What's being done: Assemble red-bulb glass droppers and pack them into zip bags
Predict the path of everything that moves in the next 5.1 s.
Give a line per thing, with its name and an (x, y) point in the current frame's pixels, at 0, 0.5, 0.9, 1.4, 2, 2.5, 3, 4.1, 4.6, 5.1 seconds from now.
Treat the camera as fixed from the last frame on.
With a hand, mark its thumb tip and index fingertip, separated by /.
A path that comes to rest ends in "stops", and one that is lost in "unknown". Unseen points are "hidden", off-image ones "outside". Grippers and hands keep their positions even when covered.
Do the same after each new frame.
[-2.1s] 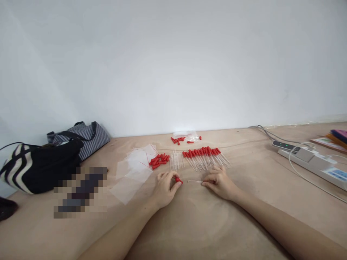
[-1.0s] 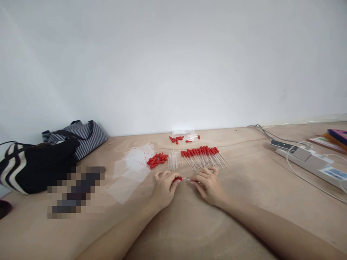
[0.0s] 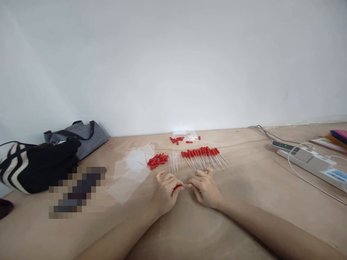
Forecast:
red rubber bulb: (179, 186) (176, 184) (177, 171) (197, 153) hidden hidden hidden hidden hidden hidden
clear glass dropper tube: (189, 186) (188, 184) (190, 176) (202, 161) hidden hidden hidden hidden hidden hidden
red rubber bulb: hidden hidden hidden hidden (158, 164) (169, 170) (174, 181) (176, 180) (176, 178) (176, 182)
clear glass dropper tube: hidden hidden hidden hidden hidden (181, 162) (187, 162) (192, 176) (189, 179) (188, 182)
left hand: (182, 186)/(183, 189) (181, 186)/(180, 186) (175, 182)/(174, 169) (161, 172)/(161, 166) (160, 164)/(160, 162) (167, 171)/(168, 171) (177, 187)/(178, 178) (176, 181)/(179, 183) (176, 179)/(178, 180) (177, 182)/(178, 184)
right hand: (191, 185)/(190, 189) (189, 183)/(189, 186) (194, 177)/(194, 181) (204, 158)/(205, 164) (183, 164)/(183, 165) (185, 161)/(186, 164) (188, 162)/(190, 166) (195, 174)/(194, 177) (193, 180)/(191, 183) (193, 183)/(187, 183)

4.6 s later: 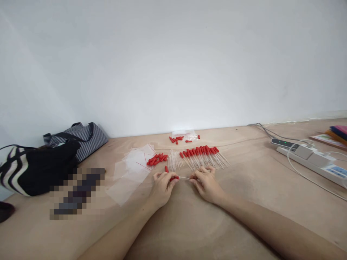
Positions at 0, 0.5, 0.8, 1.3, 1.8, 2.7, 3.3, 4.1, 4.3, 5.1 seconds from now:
red rubber bulb: (175, 178) (176, 182) (175, 183) (177, 186) (177, 184) (206, 152) hidden hidden hidden hidden
clear glass dropper tube: (188, 178) (188, 181) (188, 181) (189, 184) (188, 182) (212, 160) hidden hidden hidden hidden
red rubber bulb: (166, 169) (166, 169) (166, 169) (166, 169) (166, 169) (166, 169) (164, 170) (171, 180) (171, 180) (174, 179)
clear glass dropper tube: hidden hidden hidden hidden hidden hidden hidden (182, 162) (192, 167) (195, 175)
left hand: (176, 179)/(177, 180) (177, 181)/(178, 184) (178, 182)/(178, 186) (180, 185)/(180, 187) (181, 184)/(180, 186) (167, 176)/(166, 167) (167, 172)/(166, 172) (173, 181)/(177, 180) stops
right hand: (193, 179)/(191, 182) (193, 182)/(187, 183) (195, 183)/(189, 184) (191, 182)/(191, 189) (188, 179)/(189, 189) (208, 158)/(209, 165) (189, 162)/(190, 165) (187, 160)/(189, 162) (194, 169)/(196, 171) (199, 175)/(198, 177)

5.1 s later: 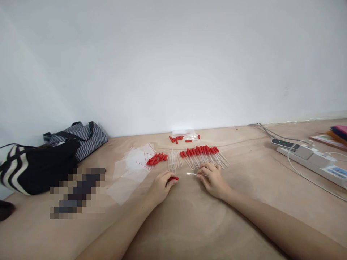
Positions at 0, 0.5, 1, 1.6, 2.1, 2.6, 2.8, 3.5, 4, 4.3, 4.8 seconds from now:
red rubber bulb: (174, 178) (176, 179) (177, 180) (177, 183) (177, 184) (177, 184) (178, 186) (176, 184) (196, 152) (195, 152) hidden
clear glass dropper tube: (195, 175) (189, 180) (188, 181) (188, 182) (188, 183) (189, 182) (190, 183) (189, 183) (202, 161) (200, 161) hidden
left hand: (176, 180)/(177, 181) (178, 181)/(178, 182) (177, 180)/(178, 183) (178, 183)/(179, 185) (179, 184)/(180, 187) (181, 185)/(181, 180) (180, 184)/(182, 186) (178, 184)/(179, 186) (161, 169)/(159, 162) (157, 168)/(157, 163) (155, 165)/(156, 162)
right hand: (199, 175)/(198, 177) (194, 181)/(194, 183) (193, 183)/(189, 183) (192, 181)/(189, 184) (189, 180)/(191, 187) (191, 178)/(194, 187) (191, 180)/(195, 190) (193, 181)/(192, 182) (202, 160)/(203, 165) (201, 160)/(202, 165) (183, 161)/(184, 163)

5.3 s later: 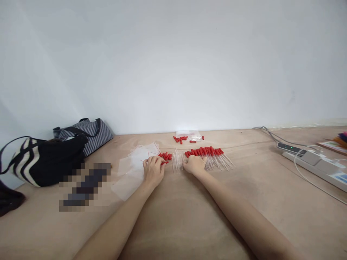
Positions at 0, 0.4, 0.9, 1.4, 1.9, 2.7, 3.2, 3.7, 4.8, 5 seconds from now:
red rubber bulb: (164, 162) (182, 178) (181, 179) (182, 178) (182, 176) (182, 178) (182, 181) stops
clear glass dropper tube: (183, 162) (185, 163) (196, 172) (198, 178) (200, 175) (195, 179) (194, 181) stops
left hand: (164, 164)/(165, 164) (181, 180)/(183, 179) (180, 181)/(182, 180) (183, 182)/(186, 178) (183, 177)/(184, 178) (184, 179)/(185, 181) (186, 181)/(186, 183) (187, 180)/(187, 182) (188, 181)/(188, 183) (189, 183)/(189, 183)
right hand: (185, 162)/(188, 164) (187, 163)/(189, 167) (205, 174)/(206, 178) (201, 182)/(200, 177) (202, 176)/(200, 179) (197, 180)/(195, 183) (195, 180)/(197, 188) (194, 178)/(197, 190) (193, 179)/(194, 187) (193, 178)/(195, 190)

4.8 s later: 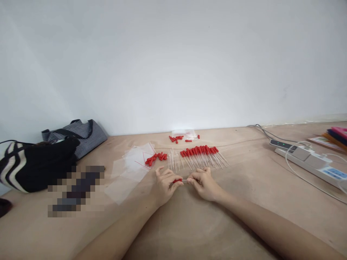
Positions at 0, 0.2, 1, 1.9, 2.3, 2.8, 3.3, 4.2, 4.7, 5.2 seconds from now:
red rubber bulb: (178, 181) (178, 182) (178, 184) (176, 169) (184, 153) hidden hidden hidden hidden hidden
clear glass dropper tube: (189, 181) (189, 183) (190, 184) (187, 176) (189, 161) hidden hidden hidden hidden hidden
red rubber bulb: hidden hidden hidden hidden hidden (149, 163) (158, 168) (179, 182) (177, 177) (177, 181)
clear glass dropper tube: hidden hidden hidden hidden hidden hidden (179, 162) (193, 180) (190, 178) (188, 181)
left hand: (183, 182)/(182, 183) (184, 183)/(183, 183) (182, 185)/(183, 187) (172, 175)/(172, 164) (156, 167)/(154, 165) (152, 164)/(149, 163) (157, 170)/(157, 169) (178, 183)/(181, 183) (177, 180)/(178, 180) (177, 181)/(180, 183)
right hand: (188, 179)/(189, 187) (187, 178)/(190, 190) (190, 182)/(193, 190) (190, 176)/(192, 180) (187, 159)/(189, 164) (182, 160)/(184, 162) (184, 160)/(184, 163) (196, 178)/(195, 181) (194, 179)/(193, 182) (192, 183)/(188, 185)

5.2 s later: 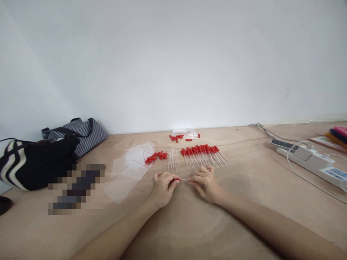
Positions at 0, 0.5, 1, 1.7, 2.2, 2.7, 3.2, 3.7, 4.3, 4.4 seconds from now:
red rubber bulb: (177, 180) (177, 184) (178, 185) (173, 180) (179, 167) (208, 152) (207, 151) hidden hidden hidden
clear glass dropper tube: (188, 181) (189, 182) (188, 184) (187, 179) (192, 171) (213, 160) (212, 159) hidden hidden hidden
red rubber bulb: hidden hidden hidden hidden hidden hidden (159, 156) (174, 179) stops
left hand: (177, 180)/(180, 182) (180, 183)/(181, 186) (180, 184)/(181, 188) (177, 181)/(178, 179) (174, 176)/(174, 167) (158, 166)/(158, 161) (162, 158)/(161, 161) (173, 182)/(171, 184) (169, 180)/(172, 179) (170, 182)/(171, 181)
right hand: (192, 182)/(188, 184) (195, 182)/(190, 184) (189, 180)/(191, 189) (191, 180)/(191, 182) (197, 172)/(197, 177) (211, 158)/(211, 161) (209, 158)/(210, 157) (189, 168)/(190, 172) (180, 161)/(182, 163) (181, 162)/(183, 163)

